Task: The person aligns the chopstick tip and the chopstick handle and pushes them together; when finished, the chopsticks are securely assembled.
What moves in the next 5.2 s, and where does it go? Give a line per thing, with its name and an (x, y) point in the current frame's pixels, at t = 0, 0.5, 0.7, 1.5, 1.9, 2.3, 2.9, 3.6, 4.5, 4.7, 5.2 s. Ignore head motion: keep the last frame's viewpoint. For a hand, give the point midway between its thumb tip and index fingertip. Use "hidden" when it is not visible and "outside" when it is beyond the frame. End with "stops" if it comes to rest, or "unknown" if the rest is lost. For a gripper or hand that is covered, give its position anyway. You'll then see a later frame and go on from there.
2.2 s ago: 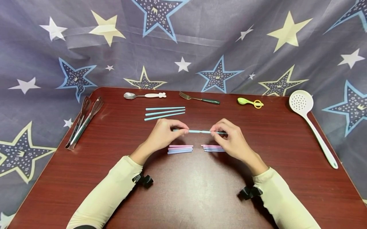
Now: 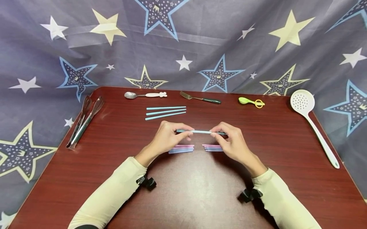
teal chopstick handle: (189, 132) (183, 130) (173, 129) (155, 122) stops
teal chopstick tip: (213, 132) (210, 131) (199, 129) (178, 118) stops
pink chopstick handle: (183, 146) (183, 146) (183, 146) (183, 146) (183, 146) (183, 146) (183, 146) (183, 145) (185, 125) (184, 124) (185, 128)
pink chopstick tip: (213, 145) (213, 145) (213, 145) (213, 145) (213, 145) (213, 145) (213, 145) (215, 144) (220, 128) (219, 127) (217, 129)
left hand: (190, 132) (179, 130) (168, 128) (153, 122) (153, 122) (156, 121) (180, 146) (180, 144) (182, 125) stops
right hand: (207, 133) (207, 132) (211, 132) (212, 146) (212, 146) (212, 146) (212, 146) (214, 144) (218, 128) (217, 128) (215, 130)

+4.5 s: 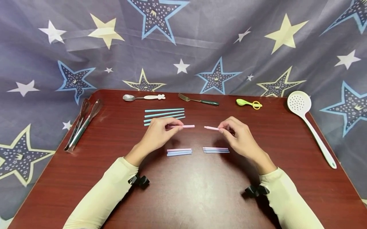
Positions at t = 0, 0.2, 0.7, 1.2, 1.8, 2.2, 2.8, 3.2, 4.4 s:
pink chopstick handle: (182, 127) (181, 126) (182, 130) (184, 131) (185, 133) (185, 134) (187, 135) (184, 135) (157, 125)
pink chopstick tip: (217, 129) (216, 129) (213, 131) (211, 132) (210, 135) (210, 135) (210, 136) (208, 135) (176, 122)
left hand: (180, 127) (178, 127) (180, 130) (181, 132) (184, 134) (185, 134) (186, 136) (180, 135) (155, 125)
right hand: (215, 129) (214, 130) (212, 131) (209, 133) (208, 135) (205, 135) (204, 136) (204, 135) (209, 149)

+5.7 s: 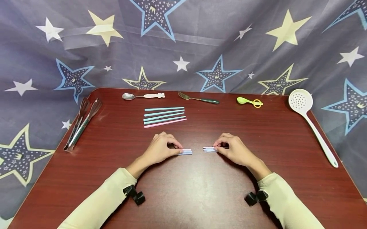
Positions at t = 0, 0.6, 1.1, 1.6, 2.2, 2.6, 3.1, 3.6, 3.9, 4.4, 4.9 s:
pink chopstick handle: (182, 149) (178, 140) (180, 126) (183, 128) (184, 131) (185, 131) (185, 130) (186, 130) (185, 130) (184, 131) (157, 128)
pink chopstick tip: (212, 148) (216, 141) (215, 127) (211, 128) (210, 131) (210, 131) (211, 130) (211, 130) (210, 130) (209, 132) (183, 127)
left hand: (180, 151) (178, 140) (180, 126) (183, 129) (184, 130) (185, 131) (184, 131) (184, 131) (185, 132) (184, 133) (159, 128)
right hand: (210, 147) (211, 141) (210, 127) (207, 129) (205, 131) (204, 132) (205, 131) (205, 131) (205, 131) (204, 133) (214, 140)

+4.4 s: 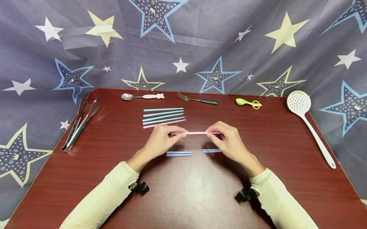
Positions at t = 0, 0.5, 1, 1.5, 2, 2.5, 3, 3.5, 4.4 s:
pink chopstick handle: (184, 133) (157, 130) (150, 132) (152, 130) (148, 131) stops
pink chopstick tip: (209, 133) (182, 128) (173, 126) (175, 125) stops
blue chopstick handle: (179, 152) (179, 152) (179, 152) (179, 152) (179, 152) (182, 152) (179, 150) (177, 146) (178, 129)
blue chopstick tip: (212, 149) (212, 149) (212, 149) (212, 149) (212, 149) (212, 149) (212, 150) (213, 150) (215, 130)
left hand: (183, 133) (158, 129) (151, 129) (153, 129) (173, 145) (177, 153) (176, 150) (175, 146) (176, 129)
right hand: (203, 133) (213, 141) (210, 151) (210, 151) (210, 151) (211, 151) (211, 151) (211, 150) (211, 131)

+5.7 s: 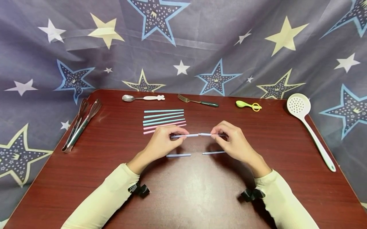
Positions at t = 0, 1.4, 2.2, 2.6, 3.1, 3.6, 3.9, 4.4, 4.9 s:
blue chopstick handle: (185, 135) (185, 138) (184, 137) (182, 139) (169, 138) (155, 136) stops
blue chopstick tip: (211, 135) (209, 137) (209, 136) (206, 138) (194, 136) (179, 132) stops
left hand: (183, 135) (185, 138) (177, 137) (176, 139) (163, 138) (151, 135) stops
right hand: (208, 136) (202, 138) (203, 136) (200, 138) (211, 136) (212, 150) (211, 153) stops

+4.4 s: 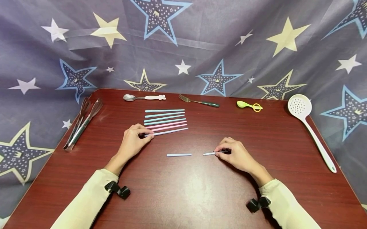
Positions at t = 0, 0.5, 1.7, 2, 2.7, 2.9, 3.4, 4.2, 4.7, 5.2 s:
blue chopstick tip: (177, 130) (178, 129) (186, 126) stops
blue chopstick handle: (179, 155) (179, 155) (177, 146) (180, 136) (184, 133) (185, 133) stops
blue chopstick tip: (214, 153) (215, 152) (217, 147) (218, 137) (214, 134) stops
left hand: (150, 134) (151, 134) (177, 146) (179, 135) (184, 132) stops
right hand: (211, 153) (211, 153) (213, 148) (214, 138) (210, 134) stops

